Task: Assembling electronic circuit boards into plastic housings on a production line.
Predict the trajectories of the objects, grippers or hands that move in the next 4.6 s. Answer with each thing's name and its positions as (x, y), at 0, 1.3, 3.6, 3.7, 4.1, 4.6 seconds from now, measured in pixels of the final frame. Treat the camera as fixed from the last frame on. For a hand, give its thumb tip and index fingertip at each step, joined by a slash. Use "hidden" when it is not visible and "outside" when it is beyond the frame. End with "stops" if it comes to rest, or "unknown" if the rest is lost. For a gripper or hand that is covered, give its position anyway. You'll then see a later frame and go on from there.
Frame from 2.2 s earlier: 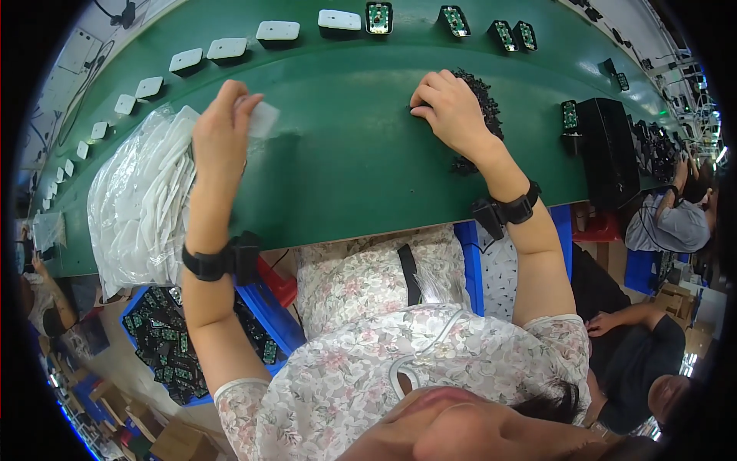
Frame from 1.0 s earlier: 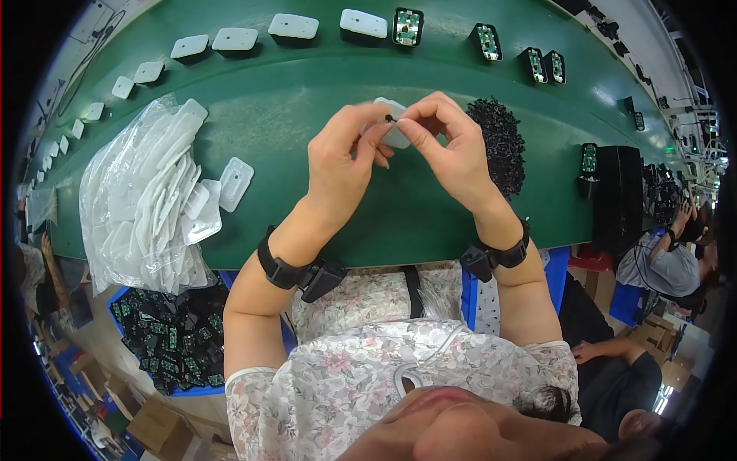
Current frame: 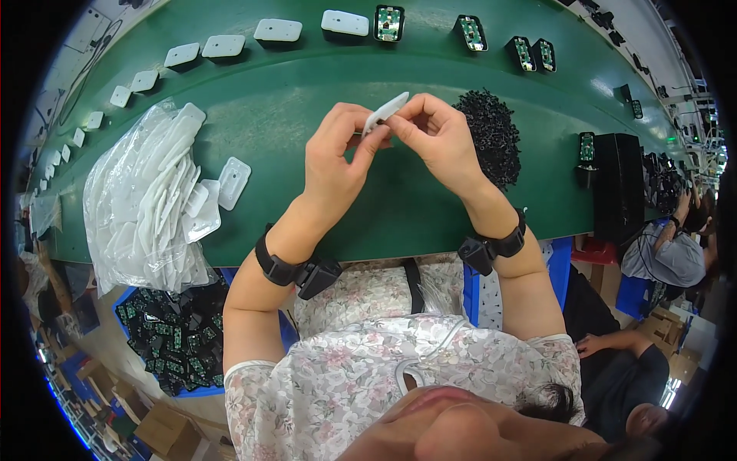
white plastic cover: (386, 113) (339, 128) (400, 42) (402, 39) (403, 25) (385, 20)
white plastic cover: (233, 183) (233, 183) (233, 183) (233, 183) (244, 162) (270, 158)
black housing with circuit board: (388, 24) (390, 27) (390, 22) (393, 19) (400, 36) (382, 36)
small black plastic button: (381, 121) (342, 121) hidden hidden hidden hidden
left hand: (379, 126)/(378, 122) (342, 104)/(331, 94) (265, 164)/(251, 134) (260, 169)/(246, 138) (241, 174)/(230, 145) (255, 147)/(241, 135)
right hand: (387, 122)/(391, 121) (389, 9)/(403, 10) (402, 25)/(396, 16) (401, 18)/(396, 12) (383, 16)/(378, 10) (425, 135)/(426, 125)

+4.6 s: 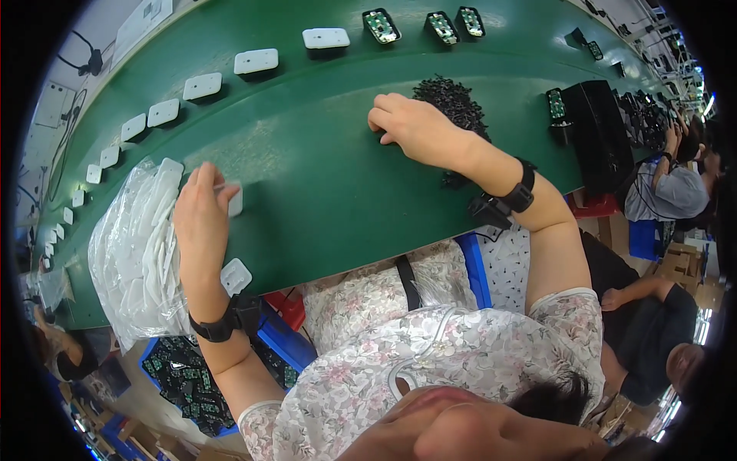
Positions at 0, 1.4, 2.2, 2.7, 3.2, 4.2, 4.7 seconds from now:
white plastic cover: (233, 199) (327, 123) (345, 124) (352, 122) (310, 157) (335, 171) (328, 190)
black housing with circuit board: (381, 27) (381, 27) (381, 27) (381, 27) (348, 39) (350, 113) (323, 174)
small black plastic button: (378, 133) (333, 130) (327, 129) (324, 128) (328, 144) (334, 170) hidden
left hand: (231, 188)/(215, 180) (330, 140)/(328, 128) (310, 139)/(312, 139) (301, 133)/(308, 132) (303, 136)/(281, 127) (312, 185)/(314, 154) (294, 191)/(307, 157)
right hand: (385, 136)/(383, 128) (347, 132)/(355, 127) (329, 135)/(347, 128) (329, 143)/(341, 132) (323, 23)/(351, 12) (350, 116)/(345, 99) (343, 172)/(327, 155)

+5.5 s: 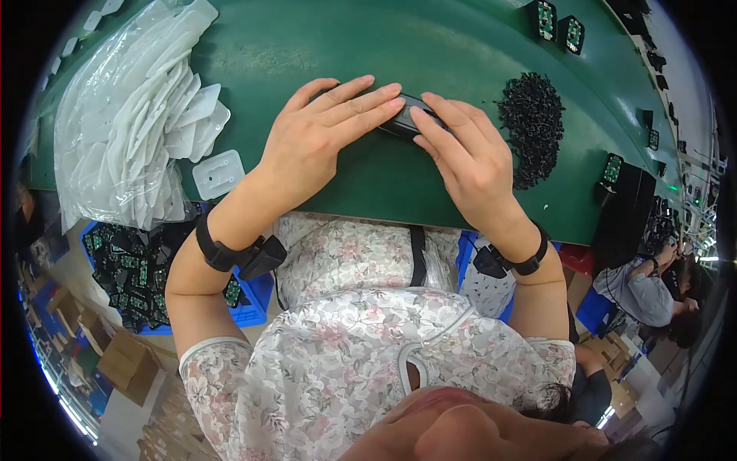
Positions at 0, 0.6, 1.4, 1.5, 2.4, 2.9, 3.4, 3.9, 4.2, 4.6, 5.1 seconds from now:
white plastic cover: (218, 174) (218, 174) (218, 174) (218, 174) hidden hidden (230, 136) (232, 130) (244, 136) (365, 96) (401, 83)
black housing with circuit board: (409, 116) (408, 104) outside outside outside stops
small black plastic button: hidden hidden hidden hidden hidden hidden hidden hidden hidden (468, 67) (465, 49)
pile of small black buttons: (532, 124) (532, 124) (532, 124) (532, 124) (538, 122) (543, 114) (546, 120) stops
left hand: (343, 121)/(396, 98) (364, 126)/(397, 92) (376, 159)/(377, 129) (310, 177)/(311, 149) (260, 151)/(283, 119) (230, 127)/(231, 106) (219, 142)/(208, 125) (241, 148)/(232, 133) (252, 147)/(239, 132) (356, 107)/(356, 82) (458, 63)/(452, 52)
right hand: (428, 137)/(421, 110) (422, 123)/(417, 95) outside outside (531, 119)/(553, 99) (504, 129)/(534, 108) (537, 100)/(545, 103) (550, 99)/(553, 99) (543, 100)/(542, 94) (481, 71)/(475, 61) (480, 52)/(470, 49)

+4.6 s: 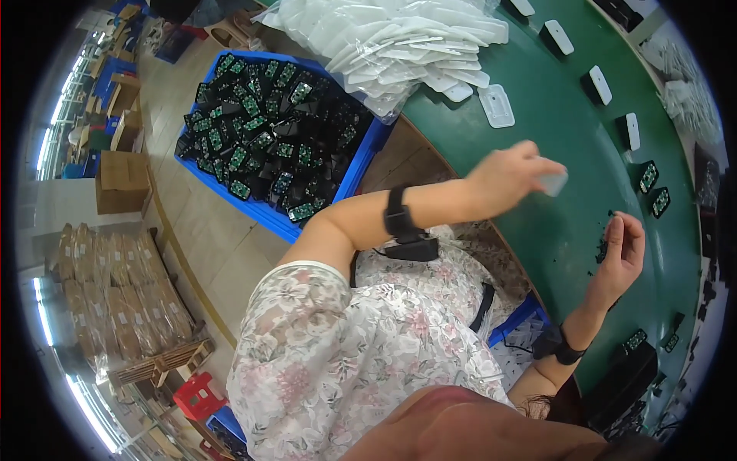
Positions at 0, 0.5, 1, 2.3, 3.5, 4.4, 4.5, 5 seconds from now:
white plastic cover: (553, 181) (580, 191) (609, 203) (607, 210) (573, 178) (613, 174) (619, 174) (640, 172)
black housing with circuit board: (647, 176) (647, 176) (647, 176) (647, 176) (602, 195) (564, 179) (567, 184) (647, 160)
small black plastic button: (611, 213) (614, 203) (600, 202) (594, 205) (568, 175) hidden hidden hidden
left hand: (537, 183)/(553, 168) (608, 207)/(610, 197) (595, 201)/(608, 199) (593, 200)/(592, 201) (547, 169)/(576, 155) (523, 162)/(561, 162) (531, 177)/(566, 163) (583, 193)/(589, 166)
right hand: (618, 221)/(617, 213) (621, 210)/(616, 205) (605, 212)/(606, 210) (593, 210)/(601, 210) (600, 213)/(616, 194) (569, 199)/(574, 172) (573, 195)/(581, 170) (631, 171)/(647, 158)

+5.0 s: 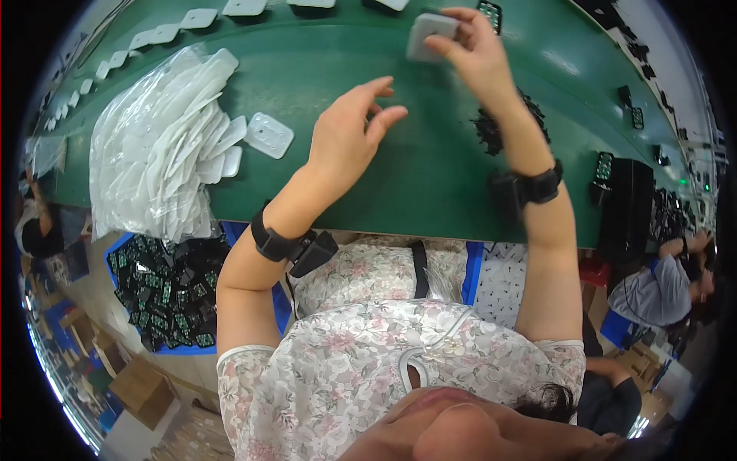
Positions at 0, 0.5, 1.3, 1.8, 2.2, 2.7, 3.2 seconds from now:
white plastic cover: (431, 37) (451, 15) (440, 3) stops
white plastic cover: (268, 135) (277, 139) (297, 115) (412, 97) (433, 115) (434, 93) (430, 88)
small black plastic button: hidden hidden hidden (453, 84) (434, 91) (428, 99) hidden
left hand: (397, 112)/(383, 84) (267, 147)/(269, 106) (285, 120)/(276, 86) (390, 89)/(388, 83) (418, 99)/(425, 90) (415, 97)/(419, 84) (411, 102)/(407, 103)
right hand: (431, 41)/(438, 13) (449, 14)/(450, 3) (488, 114)/(494, 110) (462, 85)/(460, 79) (438, 94)/(442, 81) (440, 105)/(447, 105) (427, 98)/(430, 103)

